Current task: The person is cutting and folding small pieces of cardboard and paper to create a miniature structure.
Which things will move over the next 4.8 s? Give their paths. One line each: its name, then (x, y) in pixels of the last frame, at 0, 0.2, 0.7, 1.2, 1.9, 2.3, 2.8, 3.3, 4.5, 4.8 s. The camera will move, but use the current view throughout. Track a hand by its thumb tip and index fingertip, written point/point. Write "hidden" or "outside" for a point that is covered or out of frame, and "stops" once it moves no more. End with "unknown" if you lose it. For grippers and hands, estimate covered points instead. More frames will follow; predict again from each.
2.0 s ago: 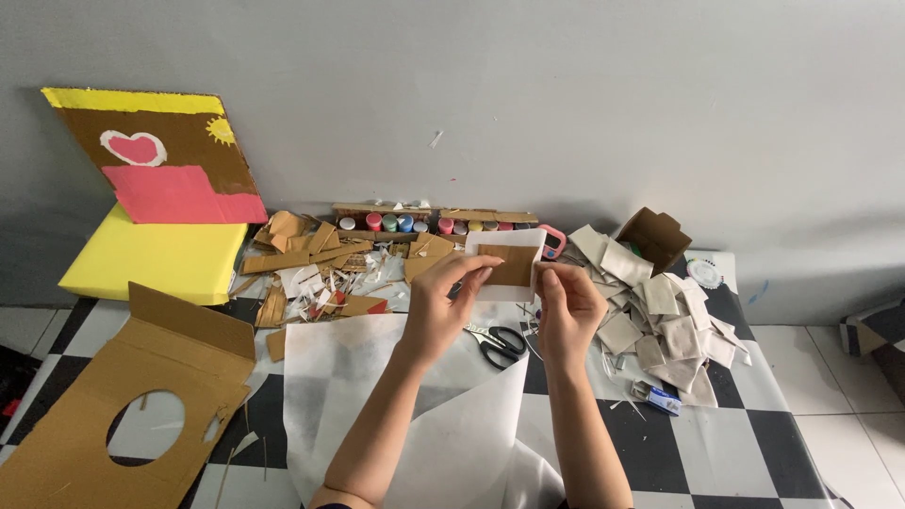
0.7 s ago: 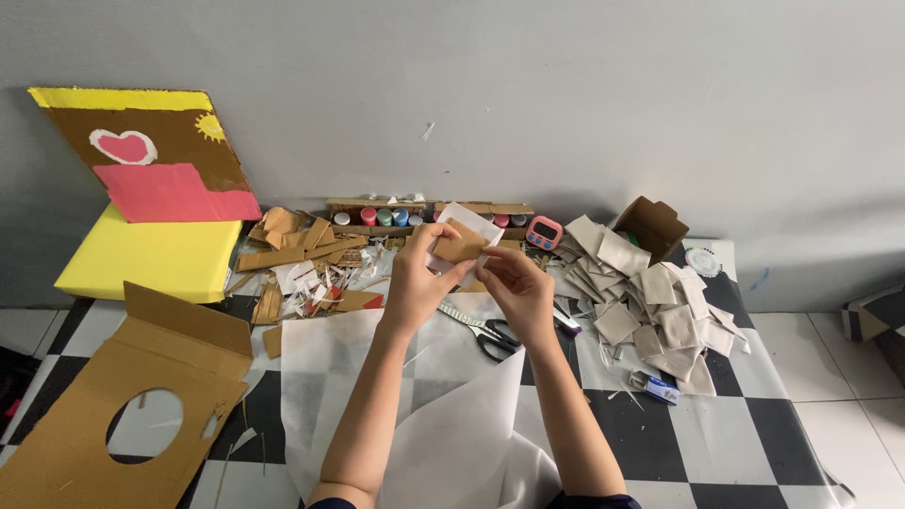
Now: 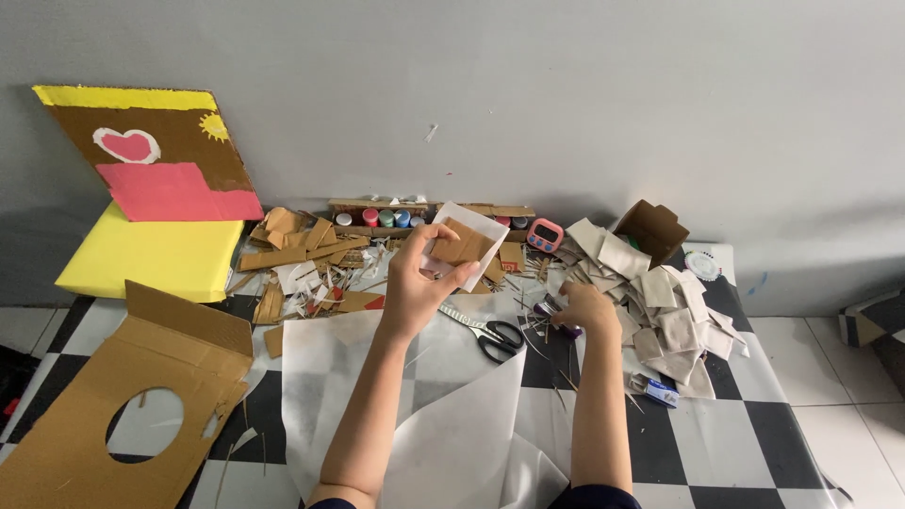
cardboard square wrapped in white fabric: (464, 246) (461, 244) (458, 243) (471, 249) (499, 268) (499, 272) (501, 275) (502, 278) (505, 260) (507, 260)
small purple stapler: (561, 321) (561, 320) (571, 290) (556, 284) (524, 302) (525, 305) (525, 305) (522, 305) (512, 288) (514, 288)
left hand: (480, 266)/(455, 240) (475, 265)/(450, 237) (472, 265)/(444, 235) (481, 273)/(457, 244) (504, 295)/(488, 265) (504, 298)/(493, 268) (505, 300)/(496, 270) (505, 303)/(501, 272) (526, 303)/(518, 277) (496, 275)/(508, 284)
right hand: (552, 324)/(564, 297) (549, 319)/(559, 297) (553, 299)/(560, 276) (548, 278)/(535, 257) (517, 323)/(515, 297) (518, 328)/(518, 305) (517, 326)/(521, 310) (515, 324)/(514, 307) (511, 284)/(512, 294) (498, 282)/(503, 298)

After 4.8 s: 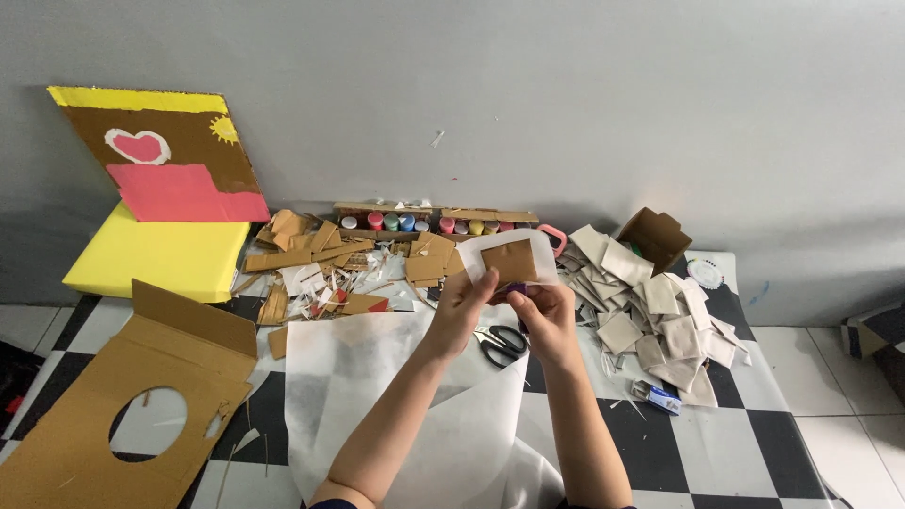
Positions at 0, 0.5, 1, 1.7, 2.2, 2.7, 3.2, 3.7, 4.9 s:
cardboard square wrapped in white fabric: (509, 262) (473, 241) (471, 246) (492, 266) (484, 255) (487, 264) (475, 256) (448, 252) (476, 270)
small purple stapler: (516, 290) (551, 301) (565, 330) (577, 337) (577, 337) (577, 337) (577, 337) hidden (523, 302)
left hand: (498, 277)/(510, 286) (456, 256)/(466, 273) (458, 254)/(467, 243) (482, 266)/(481, 234) (466, 251)/(448, 227) (471, 257)/(451, 252) (495, 264)/(489, 250) (469, 257)/(457, 244) (493, 284)/(487, 266)
right hand: (501, 283)/(505, 299) (543, 315)/(548, 301) (546, 318)/(555, 304) (500, 267)/(506, 253) (520, 261)/(519, 259) (511, 267)/(517, 259) (493, 269)/(497, 254) (511, 283)/(513, 254) (515, 321)/(508, 289)

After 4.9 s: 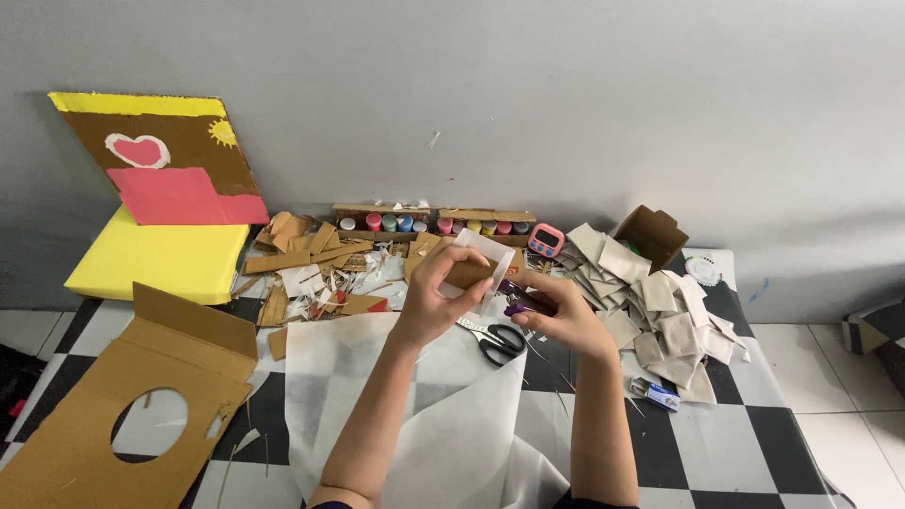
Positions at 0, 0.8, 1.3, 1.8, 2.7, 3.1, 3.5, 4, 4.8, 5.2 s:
cardboard square wrapped in white fabric: (474, 269) (497, 281) (504, 283) (506, 272) (501, 266) (475, 250) (458, 242) (460, 243) (480, 254) (493, 267)
small purple stapler: (520, 300) (521, 304) (523, 304) (519, 294) (506, 287) (513, 284) (542, 297) (561, 330) (569, 340) (569, 340)
left hand: (491, 283)/(484, 265) (497, 288)/(509, 282) (503, 296)/(518, 285) (543, 314)/(522, 256) (518, 294)/(516, 275) (465, 267)/(477, 272) (457, 249)/(472, 249) (460, 253)/(469, 247) (480, 263)/(484, 257) (492, 275)/(489, 287)
right hand: (513, 319)/(506, 288) (517, 320)/(513, 294) (518, 324)/(515, 305) (513, 301)/(510, 282) (501, 288)/(501, 288) (513, 297)/(506, 273) (535, 310)/(539, 292) (546, 326)/(556, 316) (531, 267)/(523, 258) (509, 269)/(509, 269)

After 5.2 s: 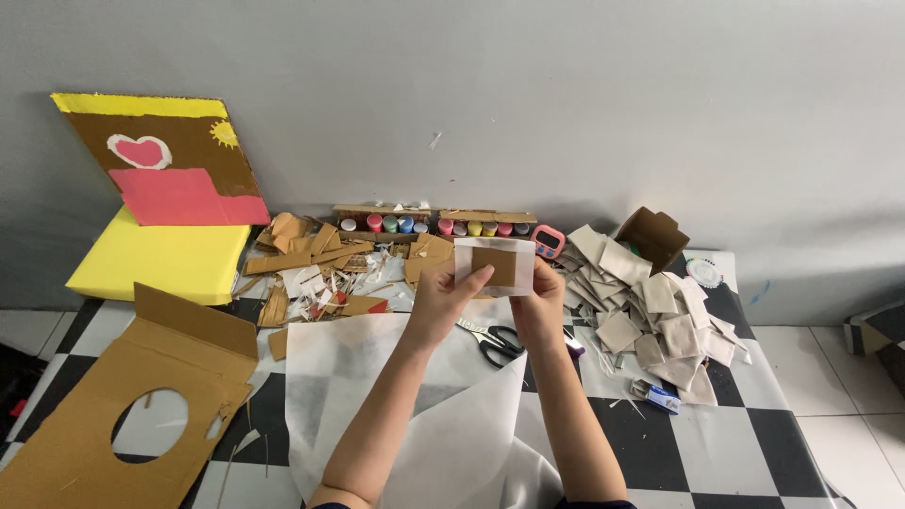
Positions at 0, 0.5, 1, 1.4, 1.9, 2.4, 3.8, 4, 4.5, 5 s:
cardboard square wrapped in white fabric: (493, 267) (487, 267) (485, 267) (481, 264) (463, 260) (451, 255) (496, 284) (496, 283) (499, 288) (502, 279)
small purple stapler: (570, 342) (570, 342) (570, 342) (570, 342) (570, 342) (559, 334) (506, 308) (507, 309) (507, 309) (515, 301)
left hand: (493, 275)/(489, 287) (489, 271)/(469, 302) (490, 273)/(474, 300) (499, 275)/(490, 280) (483, 264)/(480, 267) (466, 260)/(467, 256) (497, 290)/(512, 269) (499, 292)/(514, 275) (499, 294)/(516, 274) (503, 304)/(500, 247)
right hand: (510, 269)/(509, 269) (516, 272)/(517, 268) (502, 274)/(508, 269) (491, 280)/(501, 256) (538, 311)/(545, 288) (546, 324)/(552, 310) (499, 325)/(509, 314) (500, 322)/(509, 313) (504, 325)/(505, 311) (510, 317)/(506, 298)

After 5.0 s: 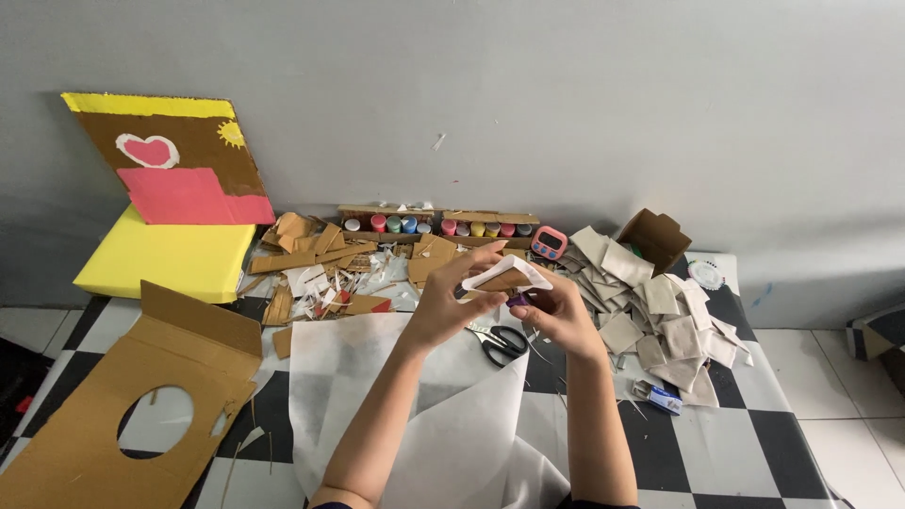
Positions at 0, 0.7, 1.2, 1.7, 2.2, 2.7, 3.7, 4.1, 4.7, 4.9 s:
cardboard square wrapped in white fabric: (505, 280) (508, 284) (510, 288) (489, 265) (450, 250) (467, 255) (489, 267) (466, 257) (480, 270) (489, 276)
small purple stapler: (519, 300) (514, 303) (514, 302) (505, 296) (532, 315) (541, 328) (572, 335) stops
left hand: (506, 304)/(503, 248) (530, 332)/(515, 277) (526, 324)/(516, 279) (474, 270)/(480, 295) (439, 251)/(442, 271) (458, 259)/(441, 252) (472, 279)/(464, 235) (449, 262)/(429, 220) (463, 271)/(460, 258) (441, 280)/(473, 285)
right hand: (512, 318)/(509, 299) (504, 305)/(505, 286) (504, 306)/(508, 303) (486, 306)/(491, 289) (528, 331)/(527, 316) (541, 339)/(538, 319) (509, 270)/(532, 237) (499, 284)/(496, 248) (491, 293)/(480, 277) (495, 289)/(487, 273)

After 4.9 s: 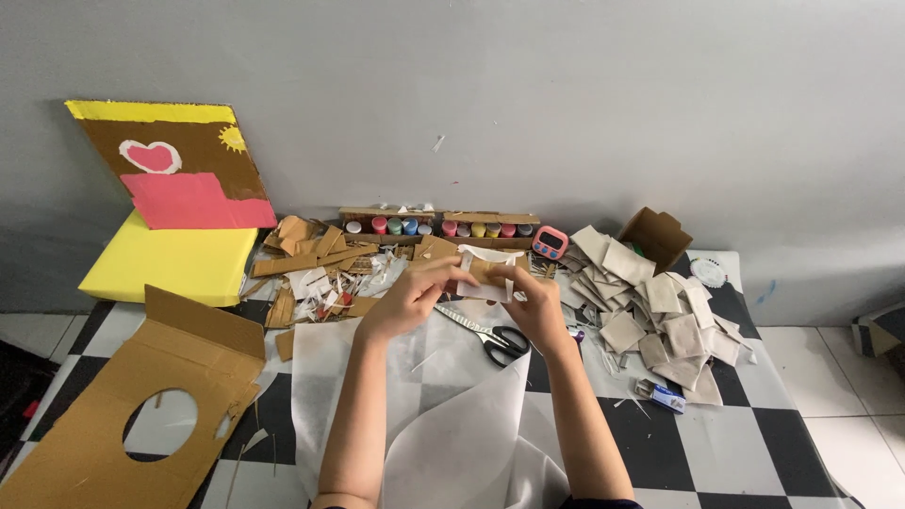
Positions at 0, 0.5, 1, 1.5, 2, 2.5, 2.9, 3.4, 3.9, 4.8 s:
cardboard square wrapped in white fabric: (489, 274) (488, 270) (486, 258) (493, 257) (492, 257) (447, 236) (449, 232) (474, 245) (498, 265) (502, 275)
small purple stapler: (574, 334) (574, 334) (574, 334) (574, 334) (574, 334) (548, 327) (547, 327) (509, 289) stops
left hand: (441, 279)/(474, 284) (473, 283)/(467, 278) (473, 274)/(460, 276) (480, 273)/(465, 273) (478, 269)/(457, 269) (437, 248)/(425, 233) (438, 248)/(432, 233) (458, 260)/(458, 252) (482, 277)/(480, 266) (490, 280)/(489, 274)
right hand: (496, 287)/(488, 272) (485, 291)/(494, 278) (494, 275)/(501, 275) (504, 267)/(513, 272) (513, 264)/(519, 266) (546, 331)/(541, 296) (538, 325)/(540, 313) (502, 280)/(500, 252) (490, 298)/(490, 271) (498, 294)/(502, 286)

